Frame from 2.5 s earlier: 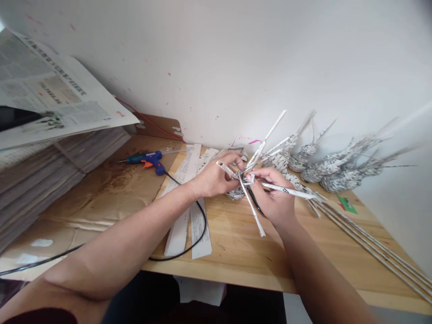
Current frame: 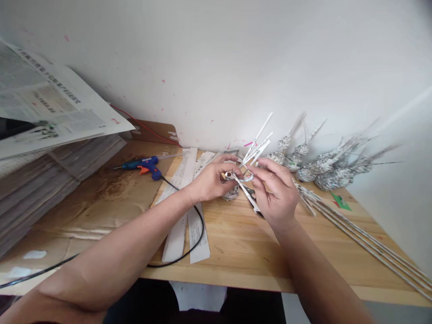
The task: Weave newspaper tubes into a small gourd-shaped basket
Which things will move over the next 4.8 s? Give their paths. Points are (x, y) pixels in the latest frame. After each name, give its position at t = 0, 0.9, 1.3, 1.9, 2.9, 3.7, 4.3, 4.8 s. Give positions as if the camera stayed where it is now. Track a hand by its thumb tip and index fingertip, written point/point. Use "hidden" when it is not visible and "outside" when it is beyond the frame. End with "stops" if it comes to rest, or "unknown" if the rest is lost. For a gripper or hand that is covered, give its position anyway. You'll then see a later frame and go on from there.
left hand: (235, 182)/(241, 179) (239, 186)/(244, 183) (238, 187)/(244, 183) (240, 187)/(246, 184) (240, 188)/(243, 183) (241, 189)/(242, 179) (242, 191)/(241, 162) (245, 200)/(242, 173)
right hand: (255, 178)/(248, 167) (264, 170)/(252, 164) (254, 172)/(251, 159) (255, 170)/(252, 165) (244, 179)/(244, 174) (247, 173)/(245, 174) (246, 173)/(247, 174) (247, 173)/(242, 170)

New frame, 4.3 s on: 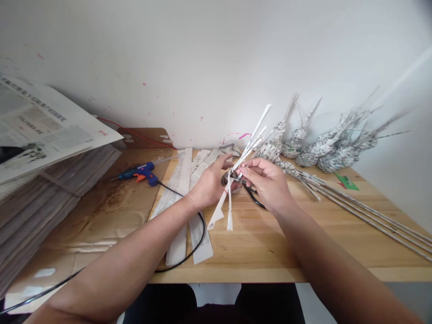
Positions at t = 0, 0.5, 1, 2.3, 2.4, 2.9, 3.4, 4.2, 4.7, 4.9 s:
left hand: (240, 185)/(236, 156) (243, 194)/(239, 166) (233, 178)/(236, 167) (238, 181)/(238, 168) (237, 181)/(240, 169) (238, 179)/(244, 165) (239, 183)/(239, 170) (241, 187)/(244, 174) (243, 185)/(240, 169) (244, 184)/(240, 168)
right hand: (239, 167)/(242, 167) (240, 166)/(236, 164) (239, 168)/(239, 165) (244, 173)/(239, 173) (244, 174)/(238, 172) (243, 172)/(239, 174) (238, 181)/(233, 174) (239, 179)/(237, 190) (236, 177)/(236, 171) (237, 174)/(237, 173)

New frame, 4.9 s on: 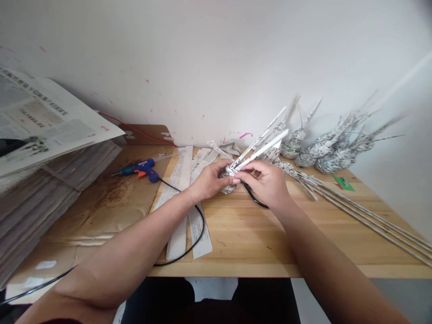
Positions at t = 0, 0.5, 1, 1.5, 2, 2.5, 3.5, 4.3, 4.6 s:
small woven newspaper gourd basket with loose spokes: (229, 177) (231, 177) (229, 177) (230, 178) (232, 180) (227, 181) (226, 184) stops
left hand: (244, 182)/(240, 167) (245, 184)/(239, 166) (242, 182)/(232, 166) (242, 182)/(234, 168) (244, 182)/(236, 170) (236, 167)/(231, 154) (233, 176)/(239, 179) (231, 166)/(231, 167) (230, 167)/(230, 168)

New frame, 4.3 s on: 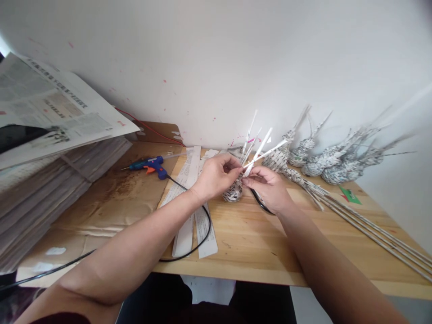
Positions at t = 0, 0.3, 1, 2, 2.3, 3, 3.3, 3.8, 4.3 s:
left hand: (241, 169)/(240, 170) (240, 170)/(239, 171) (238, 170)/(238, 174) (235, 171)/(232, 174) (238, 173)/(235, 175) (245, 175)/(239, 171) (248, 176)/(237, 172) (244, 173)/(235, 168) (242, 172)/(236, 170)
right hand: (241, 181)/(245, 176) (241, 178)/(242, 178) (244, 177)/(242, 171) (250, 175)/(244, 170) (243, 176)/(239, 175) (241, 178)/(238, 178) (244, 176)/(238, 175) stops

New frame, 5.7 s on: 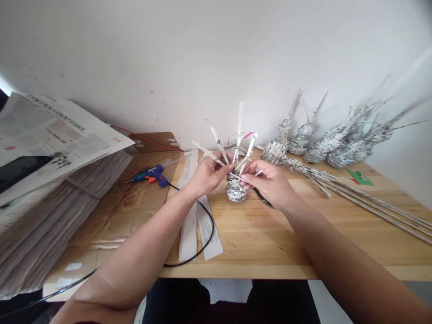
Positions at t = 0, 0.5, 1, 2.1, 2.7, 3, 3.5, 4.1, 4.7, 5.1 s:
left hand: (238, 165)/(234, 164) (241, 169)/(235, 165) (237, 164)/(236, 164) (235, 169)/(234, 171) (237, 170)/(233, 171) (239, 174)/(235, 175) (238, 175)/(238, 176) (236, 172)/(238, 173) (237, 173)/(240, 177) (237, 171)/(239, 177)
right hand: (239, 176)/(243, 175) (238, 175)/(241, 173) (237, 174)/(238, 173) (256, 165)/(255, 163) (243, 175)/(247, 177) (246, 177)/(245, 169) (242, 175)/(248, 174) (244, 172)/(243, 174) (242, 174)/(245, 186) (248, 169)/(246, 168)

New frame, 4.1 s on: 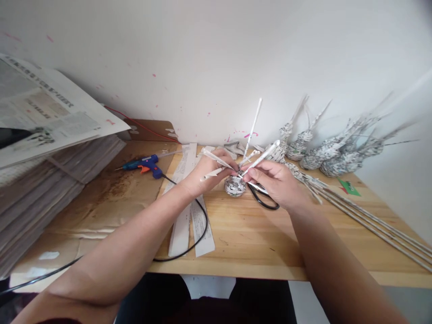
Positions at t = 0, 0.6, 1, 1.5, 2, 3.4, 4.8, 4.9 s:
right hand: (245, 170)/(243, 173) (244, 173)/(244, 185) (250, 168)/(247, 167) (244, 176)/(241, 184) (249, 171)/(244, 172) (255, 173)/(257, 178) (246, 168)/(249, 165) (247, 168)/(249, 164)

